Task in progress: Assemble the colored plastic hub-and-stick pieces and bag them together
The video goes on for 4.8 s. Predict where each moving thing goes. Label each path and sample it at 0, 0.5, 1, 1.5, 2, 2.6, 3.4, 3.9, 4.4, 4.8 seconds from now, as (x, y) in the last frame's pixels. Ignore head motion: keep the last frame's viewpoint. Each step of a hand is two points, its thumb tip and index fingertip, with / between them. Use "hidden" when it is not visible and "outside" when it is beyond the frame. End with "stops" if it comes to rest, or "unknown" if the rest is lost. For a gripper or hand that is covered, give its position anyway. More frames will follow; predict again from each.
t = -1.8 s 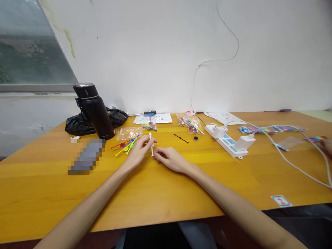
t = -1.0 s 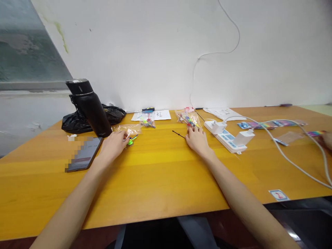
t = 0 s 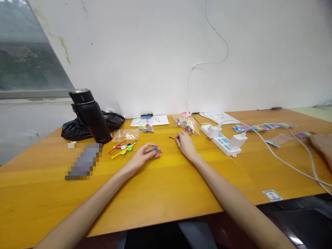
black round hub: (155, 148) (155, 148) (154, 147) (154, 147) (154, 148) (155, 146) (154, 146) (150, 141) (157, 133) (146, 145)
black plastic stick: (174, 138) (154, 146) (155, 142) (152, 145) (153, 146) (153, 145) (153, 145) (150, 141) (158, 133) (146, 144)
left hand: (158, 150)/(157, 146) (158, 150)/(158, 146) (158, 150)/(156, 146) (158, 151)/(156, 146) (158, 150)/(157, 145) (157, 148)/(159, 145) (155, 144)/(157, 145) (151, 141)/(152, 138) (153, 144)/(153, 140) (149, 140)/(151, 142)
right hand: (177, 137)/(176, 139) (158, 146)/(156, 146) (159, 145)/(159, 144) (155, 148)/(157, 149) (155, 149)/(157, 150) (155, 149)/(152, 146) (154, 148)/(151, 152) (153, 150)/(154, 155) (157, 143)/(156, 147) (151, 156)/(152, 161)

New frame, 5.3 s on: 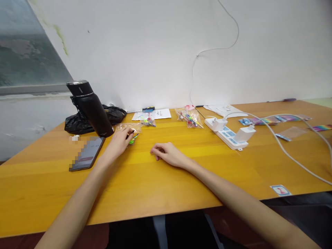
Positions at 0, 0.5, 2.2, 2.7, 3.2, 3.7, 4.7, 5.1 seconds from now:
clear plastic bag: (129, 127) (129, 127) (129, 127) (129, 128) (125, 119) (153, 124) (155, 139) (151, 137)
right hand: (152, 151)/(152, 155) (152, 151)/(152, 156) (152, 152)/(152, 156) (153, 152)/(152, 156) (153, 150)/(152, 154) (168, 132)/(167, 130) (157, 138)/(152, 131) (168, 127)/(161, 132)

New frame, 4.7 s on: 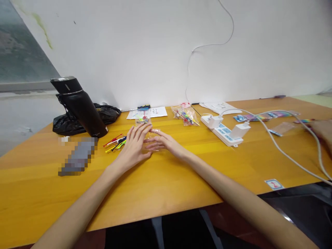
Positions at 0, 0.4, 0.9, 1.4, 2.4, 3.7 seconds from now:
clear plastic bag: (150, 139) (146, 137) (123, 123) (123, 123) (146, 126) (154, 135)
blue hub-and-stick piece: hidden hidden hidden hidden (147, 110) (157, 142)
left hand: (150, 148)/(153, 127) (146, 144)/(145, 131) (136, 126)/(129, 118) (135, 126)/(128, 119) (154, 140)/(150, 131) (160, 150)/(159, 135)
right hand: (153, 137)/(148, 130) (164, 126)/(157, 131) (140, 136)/(138, 130) (131, 135)/(132, 134) (152, 104)/(153, 101) (149, 130)/(146, 130)

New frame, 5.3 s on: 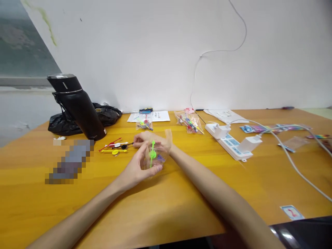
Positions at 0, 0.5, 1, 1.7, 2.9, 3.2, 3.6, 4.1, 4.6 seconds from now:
black round hub: (123, 147) (127, 145) (130, 143) (152, 111) (146, 150) (145, 150) (146, 151) (146, 150) hidden
black plastic stick: (124, 146) (126, 145) (129, 144) (151, 112) hidden hidden hidden (148, 147) (152, 151)
clear plastic bag: (156, 151) (155, 149) (155, 148) (148, 142) (146, 140) (146, 140) (149, 142) (147, 143) (149, 147)
blue hub-and-stick piece: (159, 158) (158, 157) (158, 156) (150, 148) stops
green hub-and-stick piece: (153, 154) (151, 153) (151, 152) (144, 147) (141, 146) (141, 146) stops
yellow hub-and-stick piece: (115, 152) (115, 152) (115, 152) (115, 152) (115, 152) (129, 134) (146, 111) (156, 123) (146, 151)
left hand: (160, 166)/(157, 141) (161, 163)/(158, 141) (160, 162)/(158, 141) (154, 149)/(150, 139) (153, 152)/(149, 136) (153, 152)/(149, 136) (156, 152)/(152, 139) stops

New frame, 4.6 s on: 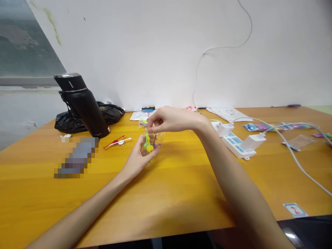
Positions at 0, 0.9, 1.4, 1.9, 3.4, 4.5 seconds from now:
white hub-and-stick piece: (121, 142) (121, 142) (121, 142) (149, 109) (143, 140) (154, 149)
black plastic stick: (156, 147) (167, 156) (170, 157) hidden hidden (162, 159)
clear plastic bag: (152, 144) (164, 156) (167, 157) (151, 140) (146, 143) (156, 149)
blue hub-and-stick piece: (155, 147) (165, 165) (168, 166) (154, 146) (152, 143) hidden
green hub-and-stick piece: (147, 145) (159, 155) (162, 157) (146, 144) (143, 146) (153, 156)
yellow hub-and-stick piece: (149, 148) (156, 163) (159, 164) (148, 147) hidden (162, 149)
left hand: (159, 148)/(155, 137) (168, 169)/(171, 151) (170, 170)/(173, 151) (157, 147)/(154, 136) (156, 144)/(150, 133) (164, 156)/(161, 144)
right hand: (153, 131)/(154, 134) (134, 146)/(128, 140) (129, 141)/(130, 141) (158, 101)/(158, 108) (150, 126)/(159, 135) (160, 131)/(169, 127)

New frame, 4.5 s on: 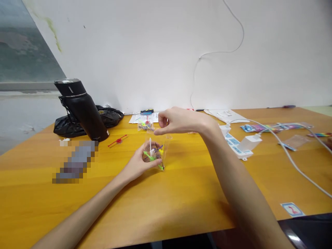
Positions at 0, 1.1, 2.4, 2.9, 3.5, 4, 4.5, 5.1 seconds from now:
white hub-and-stick piece: (152, 151) (150, 149) (146, 144) (147, 146) stops
black plastic stick: (161, 161) (157, 157) (154, 150) (155, 150) stops
clear plastic bag: (155, 151) (152, 149) (148, 142) (148, 146) stops
green hub-and-stick piece: (151, 158) (148, 155) (147, 150) stops
yellow hub-and-stick piece: (161, 151) (158, 148) (153, 142) (154, 144) stops
red hub-and-stick piece: (119, 140) (119, 140) (119, 140) (112, 125) (150, 123) (148, 125) (143, 143) (143, 145)
left hand: (162, 159)/(160, 147) (158, 155)/(155, 143) (154, 150)/(148, 140) stops
right hand: (158, 134)/(167, 130) (162, 129)/(159, 118) (109, 153)/(106, 151) (112, 115)/(105, 118) (150, 115)/(142, 119) (151, 113)/(141, 116) (147, 130)/(136, 132) (147, 125)/(135, 125)

